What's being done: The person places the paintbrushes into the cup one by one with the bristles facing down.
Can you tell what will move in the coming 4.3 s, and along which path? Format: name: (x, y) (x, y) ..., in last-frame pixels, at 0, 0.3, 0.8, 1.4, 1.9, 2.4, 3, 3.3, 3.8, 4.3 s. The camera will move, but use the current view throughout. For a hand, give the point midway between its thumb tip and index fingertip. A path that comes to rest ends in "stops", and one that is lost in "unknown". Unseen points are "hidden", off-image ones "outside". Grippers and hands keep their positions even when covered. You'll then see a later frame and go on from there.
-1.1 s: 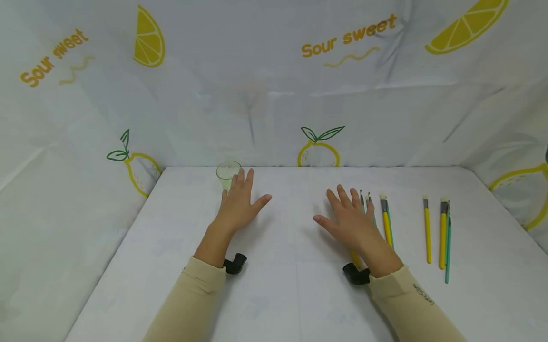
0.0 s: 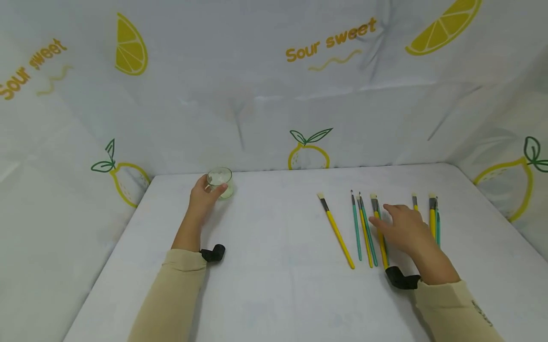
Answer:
clear green glass cup: (221, 182) (223, 183) (242, 196) (262, 211) (266, 219) stops
thin teal paintbrush: hidden hidden (383, 235) (381, 234) (379, 233) (380, 231) (384, 219) (365, 199) (316, 175) (288, 185)
left hand: (222, 179) (225, 180) (243, 191) (267, 208) (270, 214) (262, 208) stops
right hand: (384, 213) (388, 224) (394, 228) (392, 230) (389, 231) (390, 231) (391, 219) (371, 198) (322, 179) (294, 186)

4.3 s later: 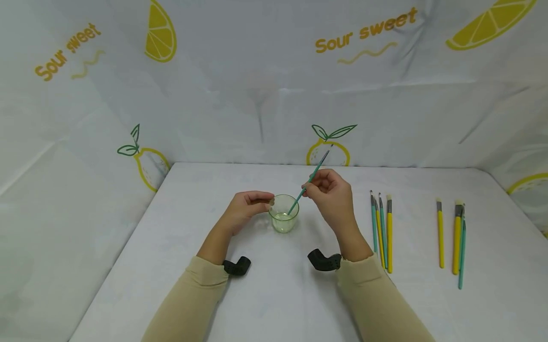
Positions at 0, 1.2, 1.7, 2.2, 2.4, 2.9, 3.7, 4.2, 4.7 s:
thin teal paintbrush: (309, 181) (294, 192) (291, 192) stops
right hand: (314, 183) (300, 191) (298, 191) (299, 191) (304, 189) (341, 183) (362, 211) (356, 220) (355, 224)

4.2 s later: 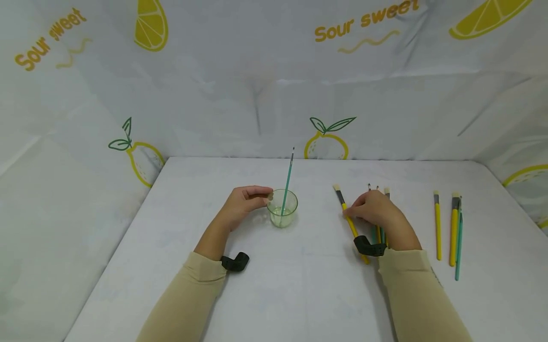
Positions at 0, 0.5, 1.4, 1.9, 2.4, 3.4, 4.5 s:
wide yellow paintbrush: (352, 225) (351, 224) (352, 201) (354, 188) (345, 184) (310, 163) (290, 184)
right hand: (355, 214) (354, 218) (357, 198) (361, 185) (350, 181) (315, 164) (296, 183)

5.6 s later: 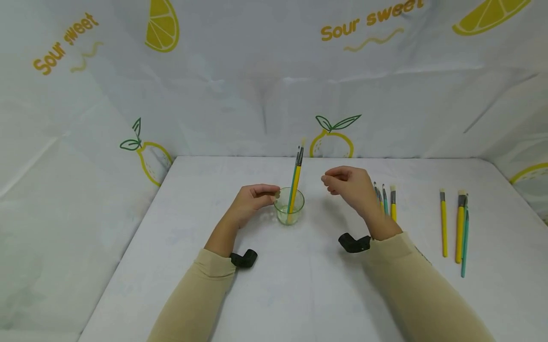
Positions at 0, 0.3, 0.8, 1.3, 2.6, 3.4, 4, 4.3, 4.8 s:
wide yellow paintbrush: (394, 217) (394, 217) (394, 217) (394, 217) (397, 221) (376, 186) (337, 163) (322, 160) (307, 174)
right hand: (330, 177) (364, 172) (405, 199) (401, 219) (404, 216) (384, 179) (343, 163) (327, 161) (313, 174)

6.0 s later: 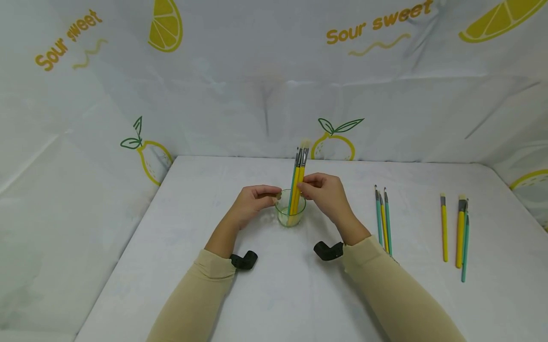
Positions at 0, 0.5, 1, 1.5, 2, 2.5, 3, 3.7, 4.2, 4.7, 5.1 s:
teal paintbrush: (389, 224) (389, 224) (389, 224) (389, 224) (389, 224) (389, 224) (388, 225) (391, 223) (376, 193) (342, 175) (322, 160)
right hand: (305, 183) (305, 184) (329, 183) (378, 187) (398, 203) (399, 215) (396, 221) (399, 217) (385, 184) (353, 163) (329, 158)

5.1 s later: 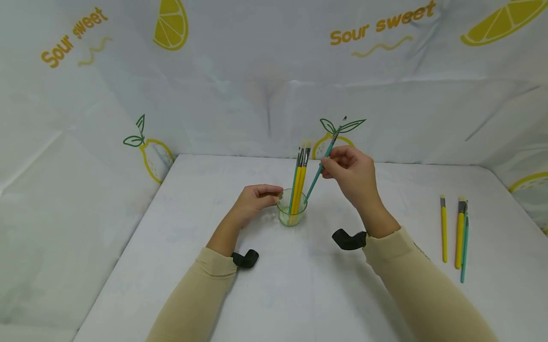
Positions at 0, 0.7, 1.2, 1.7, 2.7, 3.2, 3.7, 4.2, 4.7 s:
teal paintbrush: (325, 159) (305, 180) (298, 181) stops
thin yellow paintbrush: (383, 226) (383, 226) (383, 226) (383, 226) (383, 226) (379, 225) (382, 225) (365, 180) (315, 152)
right hand: (331, 158) (311, 179) (305, 184) (302, 187) (383, 201) (387, 215) (388, 215) (375, 169) (327, 150)

